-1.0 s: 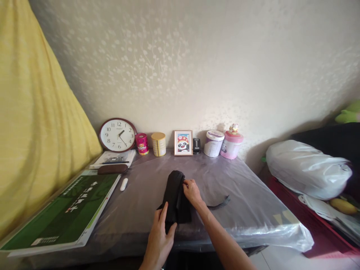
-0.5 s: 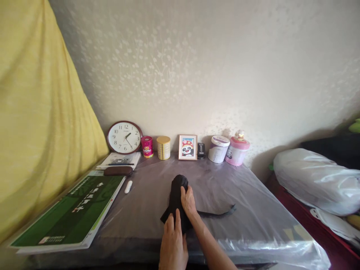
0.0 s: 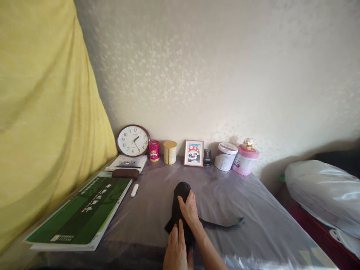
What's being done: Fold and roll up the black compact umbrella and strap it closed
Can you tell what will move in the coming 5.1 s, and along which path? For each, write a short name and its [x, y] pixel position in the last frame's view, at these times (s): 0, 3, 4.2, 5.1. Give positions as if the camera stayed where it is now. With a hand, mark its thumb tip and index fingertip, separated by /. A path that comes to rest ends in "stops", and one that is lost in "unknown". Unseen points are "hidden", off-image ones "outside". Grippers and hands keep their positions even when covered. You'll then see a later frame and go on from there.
black compact umbrella: [179, 210] [192, 203] [197, 205] [195, 210]
left hand: [183, 248]/[180, 222] [201, 246]/[194, 222] [196, 250]/[188, 211] [194, 253]/[185, 211]
right hand: [181, 197]/[189, 191] [192, 188]/[202, 182] [196, 192]/[196, 192] [195, 193]/[193, 193]

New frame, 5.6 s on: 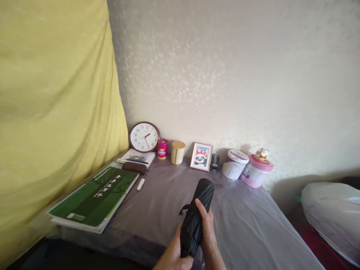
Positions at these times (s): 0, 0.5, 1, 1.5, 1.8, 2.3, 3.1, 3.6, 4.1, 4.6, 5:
black compact umbrella: [196, 217] [195, 218] [194, 214] [189, 218] [189, 220] [188, 221] [187, 226] [187, 227] [191, 223] [181, 218] [181, 216]
left hand: [188, 260]/[189, 215] [185, 261]/[184, 213] [191, 243]/[178, 213] [176, 244]/[179, 214] [175, 246]/[182, 216] [174, 245]/[186, 220] [172, 263]/[177, 227] [164, 266]/[180, 227] [167, 258]/[177, 226] [156, 236]/[162, 213] [153, 234]/[157, 208]
right hand: [198, 200]/[196, 200] [197, 202]/[197, 200] [195, 204]/[194, 203] [192, 214]/[201, 206] [190, 217]/[188, 209] [195, 217]/[194, 218] [189, 204]/[187, 206] [188, 215]/[183, 210] [216, 218]/[213, 215] [218, 223]/[214, 221] [218, 225]/[213, 222]

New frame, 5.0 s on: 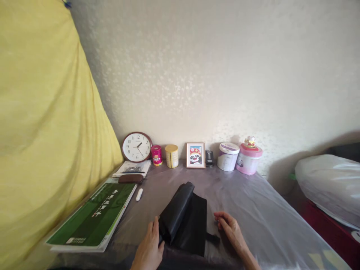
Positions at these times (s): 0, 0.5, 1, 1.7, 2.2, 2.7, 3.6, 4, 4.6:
black compact umbrella: [182, 217] [184, 218] [179, 212] hidden hidden [186, 204] [201, 215] [206, 219] [208, 219]
left hand: [157, 240]/[158, 214] [157, 241]/[167, 215] [155, 239]/[158, 217] unknown

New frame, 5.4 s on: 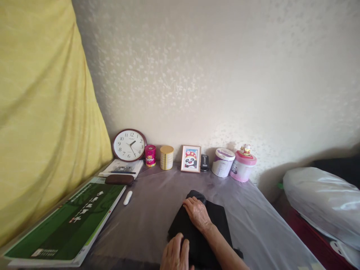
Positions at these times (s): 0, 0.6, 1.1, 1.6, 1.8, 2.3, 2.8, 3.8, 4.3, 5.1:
right hand: [184, 204]/[184, 207] [190, 197]/[187, 199] [221, 206]/[216, 203] [222, 227]/[221, 224] [214, 216]/[210, 213] [188, 207]/[189, 203] [187, 206]/[186, 205] [187, 203]/[182, 205] [209, 195]/[207, 192] [216, 216]/[215, 217]

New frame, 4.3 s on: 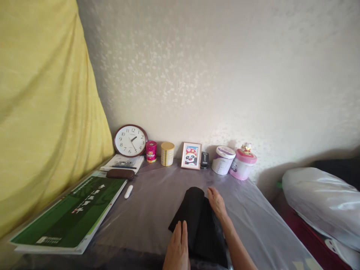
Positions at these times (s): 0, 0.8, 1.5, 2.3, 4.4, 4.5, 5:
left hand: [177, 254]/[184, 223] [179, 258]/[184, 222] [181, 259]/[184, 229] [187, 248]/[188, 229] [180, 255]/[183, 220] [181, 255]/[183, 220] [182, 257]/[184, 221]
right hand: [208, 191]/[206, 189] [215, 211]/[214, 213] [189, 198]/[190, 194] [183, 211]/[177, 212] [216, 205]/[216, 215] unknown

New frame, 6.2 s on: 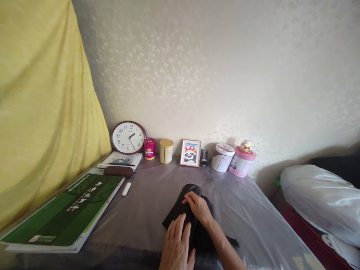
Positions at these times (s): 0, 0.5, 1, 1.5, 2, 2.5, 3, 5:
left hand: [186, 251]/[189, 225] [179, 253]/[185, 220] [179, 260]/[183, 218] [178, 249]/[179, 213] [177, 248]/[178, 214] [177, 253]/[180, 216] [178, 258]/[182, 220] [174, 249]/[177, 214]
right hand: [187, 196]/[183, 199] [187, 204]/[181, 202] [201, 187]/[198, 185] [214, 199]/[211, 204] [214, 200]/[213, 204] [211, 197]/[208, 204] [193, 187]/[193, 189] [210, 196]/[206, 202]

